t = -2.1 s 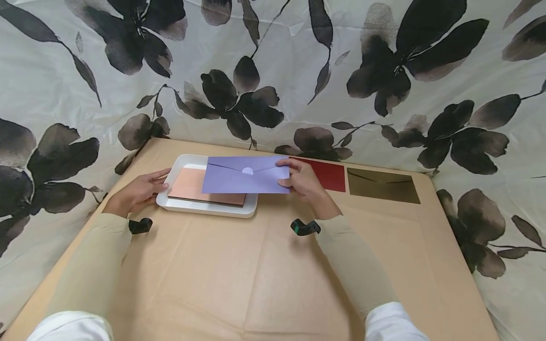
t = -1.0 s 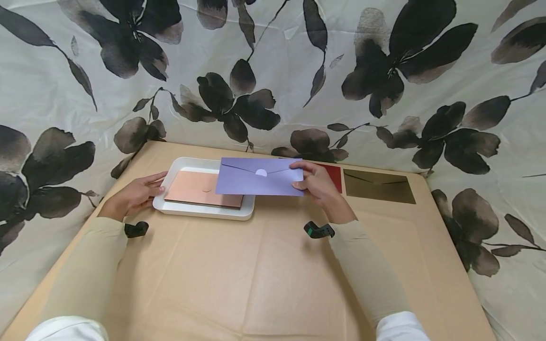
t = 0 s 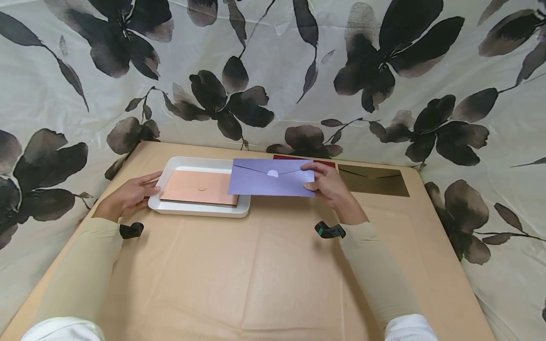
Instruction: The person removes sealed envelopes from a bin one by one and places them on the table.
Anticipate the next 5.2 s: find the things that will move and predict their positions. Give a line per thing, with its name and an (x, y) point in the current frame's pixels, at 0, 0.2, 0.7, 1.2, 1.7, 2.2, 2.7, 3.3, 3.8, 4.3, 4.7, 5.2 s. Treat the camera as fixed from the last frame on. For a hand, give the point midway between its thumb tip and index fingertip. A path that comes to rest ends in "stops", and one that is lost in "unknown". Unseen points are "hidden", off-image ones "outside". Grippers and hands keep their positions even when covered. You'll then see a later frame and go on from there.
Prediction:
purple envelope: (272, 178) (275, 178) (282, 179) (291, 183) (299, 184) (306, 186) (315, 188) (326, 191) (335, 194) (344, 196) (351, 198) (356, 200)
right hand: (300, 176) (304, 176) (310, 179) (318, 182) (327, 183) (334, 186) (343, 189) (355, 193) (364, 196) (372, 198) (377, 201) (384, 202)

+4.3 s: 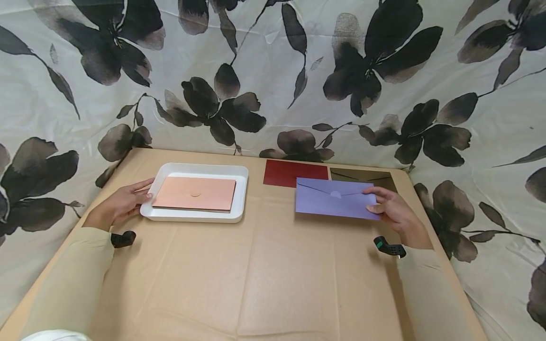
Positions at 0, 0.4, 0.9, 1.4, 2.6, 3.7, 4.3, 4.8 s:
purple envelope: (336, 198) (342, 200) (348, 202) (353, 203) (366, 210) (372, 214) stops
right hand: (363, 200) (368, 202) (374, 204) (380, 206) (392, 213) (400, 217) (401, 215) (399, 212)

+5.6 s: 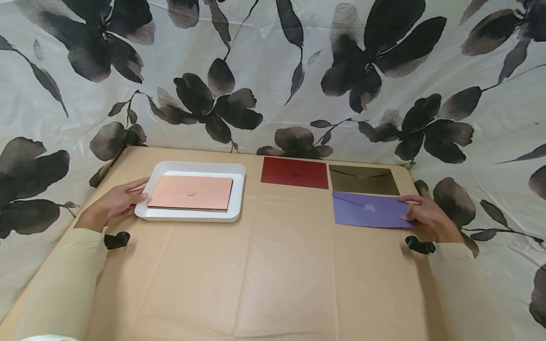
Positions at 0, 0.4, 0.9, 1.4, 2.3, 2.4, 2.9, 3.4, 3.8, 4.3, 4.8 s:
right hand: (402, 208) (401, 209) (400, 209) (401, 209) (401, 209) (401, 210) (394, 204) (372, 201) (363, 201) (351, 201) (338, 202)

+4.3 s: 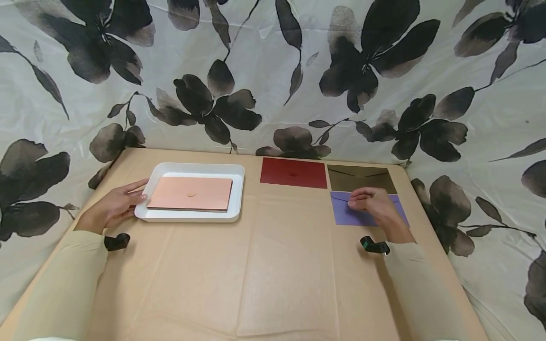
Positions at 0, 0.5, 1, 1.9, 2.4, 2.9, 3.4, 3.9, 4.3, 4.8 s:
right hand: (350, 200) (337, 201) (323, 201) (298, 201) (275, 202) (252, 201) (231, 192) (218, 179) (222, 173) (224, 172)

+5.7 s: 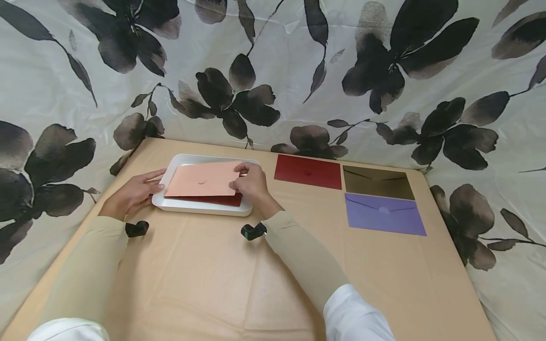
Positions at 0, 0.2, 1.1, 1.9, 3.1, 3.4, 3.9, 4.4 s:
pink envelope: (202, 180) (202, 181) (212, 180) (227, 182) (247, 186) (251, 186) (257, 188) (264, 189)
right hand: (229, 177) (229, 177) (246, 176) (263, 178) (281, 185) (286, 185) (293, 186) (299, 188)

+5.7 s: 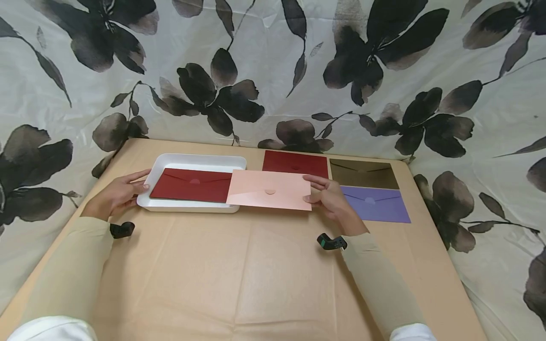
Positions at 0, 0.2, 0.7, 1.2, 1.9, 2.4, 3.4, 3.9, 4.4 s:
pink envelope: (270, 189) (272, 190) (277, 190) (282, 190) (290, 193) (292, 194) stops
right hand: (303, 188) (306, 187) (310, 188) (316, 188) (323, 191) stops

